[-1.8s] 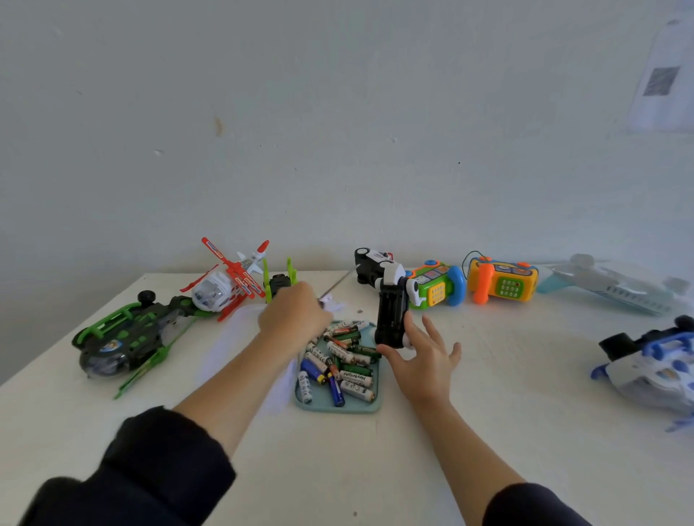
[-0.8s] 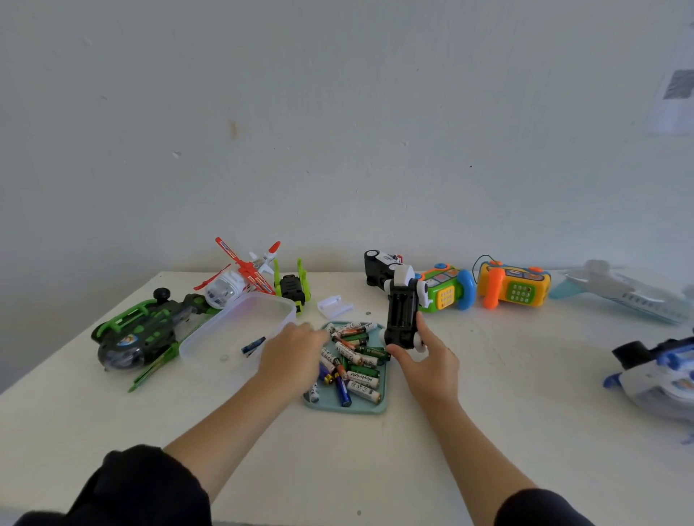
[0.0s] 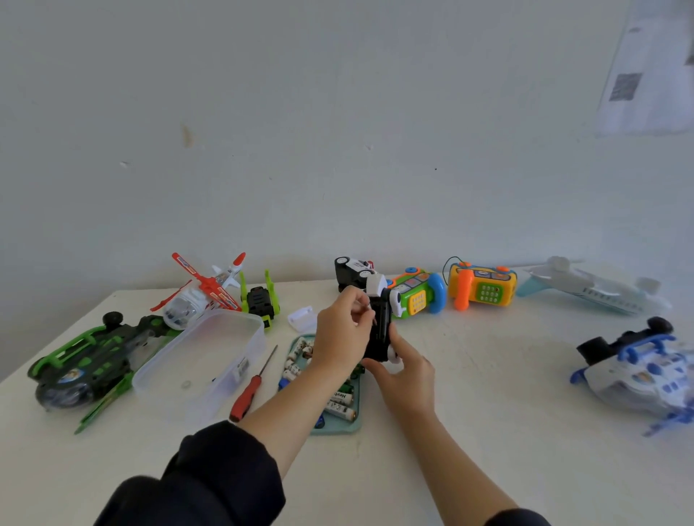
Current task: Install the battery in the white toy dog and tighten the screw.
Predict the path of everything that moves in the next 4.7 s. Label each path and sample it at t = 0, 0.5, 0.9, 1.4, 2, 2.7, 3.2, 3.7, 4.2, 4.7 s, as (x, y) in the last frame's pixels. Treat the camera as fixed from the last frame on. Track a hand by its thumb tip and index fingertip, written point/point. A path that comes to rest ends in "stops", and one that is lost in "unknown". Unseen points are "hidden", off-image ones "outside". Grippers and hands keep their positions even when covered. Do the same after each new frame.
white toy dog: (378, 322) (375, 324) (371, 322) (369, 323) (382, 320) (387, 320) (390, 306) stops
white battery cover: (303, 319) (303, 319) (303, 319) (303, 319) (303, 319) (303, 319) (315, 316) (376, 305) (383, 302) (373, 304)
orange and black battery: (365, 312) (374, 317) (371, 320) (369, 320) (382, 317) (390, 313) (390, 300) hidden hidden hidden
orange and black battery: hidden hidden hidden (322, 346) (373, 327) (382, 312) (383, 300) hidden hidden hidden
left hand: (369, 310)/(370, 307) (365, 325)/(375, 306) (318, 351)/(336, 342) (298, 355)/(321, 346) (370, 338)/(371, 331) (384, 315)/(382, 310) (304, 318)/(302, 326) (359, 300)/(373, 299) (388, 293)/(385, 301) (376, 287)/(381, 281)
right hand: (360, 360)/(382, 323) (356, 358)/(375, 329) (359, 361)/(384, 324) (359, 359)/(383, 322) (366, 356)/(390, 320) (372, 352)/(407, 313) (375, 336)/(400, 311) (368, 338)/(409, 315) (368, 339)/(404, 313) (369, 340)/(405, 311)

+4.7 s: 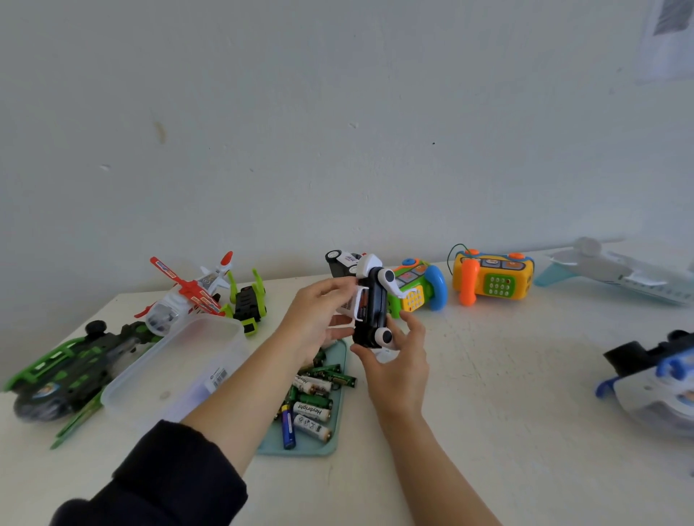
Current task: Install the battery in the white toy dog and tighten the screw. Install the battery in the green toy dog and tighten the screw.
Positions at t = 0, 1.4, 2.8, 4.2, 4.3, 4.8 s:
white toy dog: (372, 305) (352, 299) (326, 270) (294, 283) stops
white battery cover: (352, 307) (349, 298) hidden (293, 274) stops
green toy dog: (247, 304) (247, 304) (247, 304) (255, 301) (254, 301) (238, 262)
left hand: (356, 287)/(363, 280) (348, 281)/(360, 292) (344, 252)/(350, 263) (260, 298)/(253, 294) (245, 289)/(247, 293) (200, 266)/(204, 258)
right hand: (352, 346)/(393, 312) (346, 341)/(400, 305) (394, 327)/(423, 309) (395, 331)/(421, 307) (395, 330)/(421, 307) (387, 324)/(397, 308)

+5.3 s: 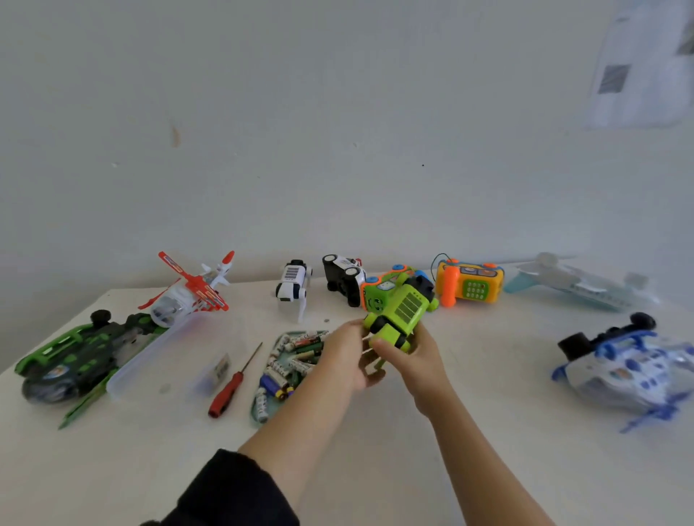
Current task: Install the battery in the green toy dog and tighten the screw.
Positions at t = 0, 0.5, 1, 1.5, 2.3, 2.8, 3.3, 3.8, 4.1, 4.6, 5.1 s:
green toy dog: (400, 311) (420, 332) (417, 333) (403, 342) (424, 330) (400, 337) (409, 333) (403, 346) (402, 341) (403, 343) (406, 336)
green battery cover: (407, 308) (420, 319) (421, 323) (404, 337) (377, 358) stops
red-handled screwdriver: (234, 382) (234, 382) (234, 382) (234, 382) (232, 389) (231, 394) (340, 289) (378, 324) (382, 317) (386, 314) (366, 255)
orange and black battery: hidden hidden hidden hidden (413, 324) (390, 333) (400, 329) hidden hidden hidden (398, 328)
orange and black battery: hidden hidden hidden hidden (422, 324) (397, 332) (408, 327) hidden hidden hidden (407, 327)
left hand: (379, 329)/(387, 327) (429, 330)/(413, 328) (423, 334)/(405, 331) (404, 345)/(396, 339) (332, 317)/(326, 325) (225, 403)/(226, 393) (337, 268)/(335, 273) (407, 332)/(388, 326) (408, 325)/(383, 327) (407, 323)/(386, 328) (374, 231)/(363, 238)
right hand: (369, 344)/(379, 319) (389, 370)/(409, 327) (391, 372)/(404, 337) (382, 382)/(393, 357) (398, 360)/(424, 327) (386, 373)/(408, 328) (397, 367)/(416, 323) (396, 367)/(413, 320) (374, 394)/(414, 315) (383, 383)/(416, 318) (382, 374)/(420, 317)

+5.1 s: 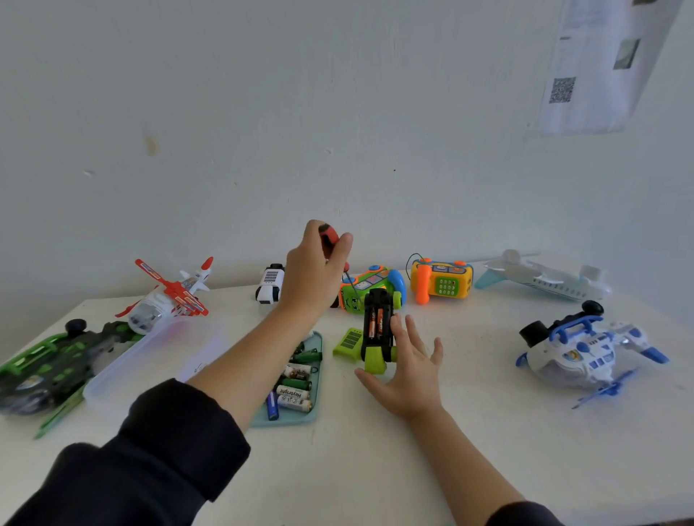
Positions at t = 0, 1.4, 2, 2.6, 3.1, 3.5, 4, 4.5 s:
green toy dog: (378, 330) (363, 339) (371, 333) (366, 336) (368, 333) (375, 330) stops
red-handled screwdriver: (337, 254) (320, 277) (366, 326) (329, 310) (296, 296) (270, 284) (321, 310) (320, 316)
orange and black battery: (372, 323) (359, 331) hidden hidden hidden hidden (176, 371) (176, 371)
orange and black battery: (381, 322) (362, 333) (361, 334) (361, 335) (363, 333) (370, 326) stops
left hand: (345, 231)/(335, 238) (311, 258)/(310, 266) (375, 326)/(367, 309) (224, 306)/(231, 299) (221, 353)/(217, 355) (269, 287)/(265, 296) (306, 291)/(314, 297) (308, 298)/(315, 303)
right hand: (357, 367)/(393, 313) (350, 381)/(375, 321) (350, 376)/(379, 322) (351, 378)/(378, 324) (351, 376)/(378, 322) (357, 369)/(385, 311) (356, 370)/(385, 311) (349, 374)/(384, 311)

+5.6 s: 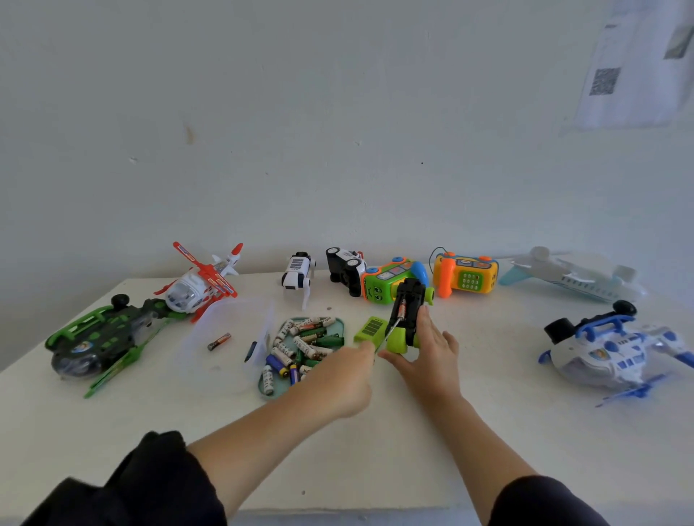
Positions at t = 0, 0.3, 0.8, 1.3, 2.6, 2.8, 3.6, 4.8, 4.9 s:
green toy dog: (406, 314) (403, 315) (397, 317) stops
red-handled screwdriver: (374, 352) (366, 336) (351, 303) (263, 309) (265, 344) stops
orange and black battery: (401, 309) hidden hidden hidden (207, 338) (207, 338) (207, 338) hidden hidden
orange and black battery: hidden hidden hidden hidden hidden (328, 305) (390, 298) (394, 312) (394, 312)
left hand: (358, 374)/(364, 362) (358, 345)/(362, 347) (361, 305)/(351, 321) (271, 313)/(268, 324) (303, 328)/(306, 322) (320, 302)/(324, 300) (390, 299)/(399, 288) (301, 341)/(303, 337) (292, 325)/(290, 326)
right hand: (376, 350)/(418, 302) (376, 355)/(416, 311) (374, 357)/(407, 319) (371, 357)/(403, 318) (372, 352)/(407, 308) stops

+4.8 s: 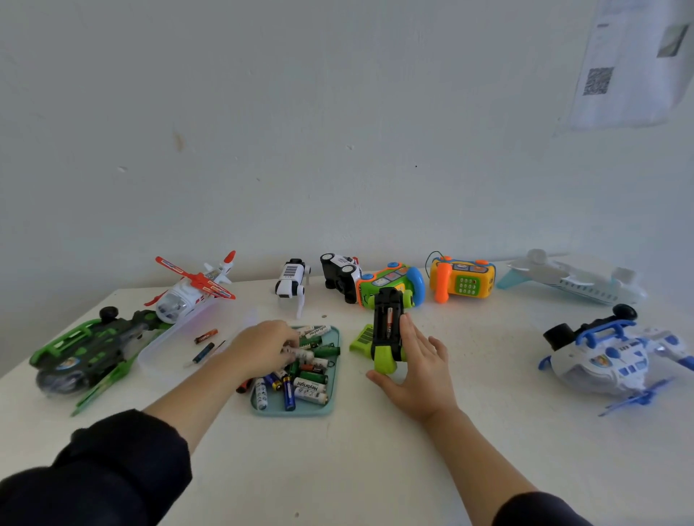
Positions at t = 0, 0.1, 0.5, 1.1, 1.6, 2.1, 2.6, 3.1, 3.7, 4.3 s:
green toy dog: (387, 328) (387, 328) (387, 327) (388, 328) (393, 327) (391, 327) (404, 321) (398, 324) stops
green battery cover: (362, 341) (362, 341) (362, 341) (362, 341) (362, 341) (362, 341) (362, 341) (362, 341) (368, 311) (357, 313)
orange and black battery: (389, 321) (389, 321) (389, 320) (390, 321) (396, 318) (394, 319) (408, 314) (401, 316) (404, 315) (396, 316)
orange and black battery: hidden hidden hidden hidden (376, 315) (386, 319) (400, 314) (394, 316) stops
green battery: (327, 351) (327, 351) (327, 351) (344, 350) (359, 374) (359, 374) (363, 432) (328, 349) hidden hidden
left hand: (295, 351)/(298, 348) (286, 335)/(284, 336) (296, 343)/(306, 333) (323, 354)/(329, 354) (373, 318)/(374, 315) (388, 330)/(377, 304) (370, 441)/(363, 427) (331, 348)/(330, 347) (364, 331)/(389, 283) (363, 325)/(357, 302)
right hand: (367, 366)/(401, 314) (367, 365)/(400, 315) (366, 366)/(400, 315) (367, 365)/(400, 314) (370, 362)/(404, 318) (371, 362)/(403, 316) (380, 353)/(418, 311) (376, 358)/(412, 311) (379, 356)/(410, 308) (375, 369)/(415, 307)

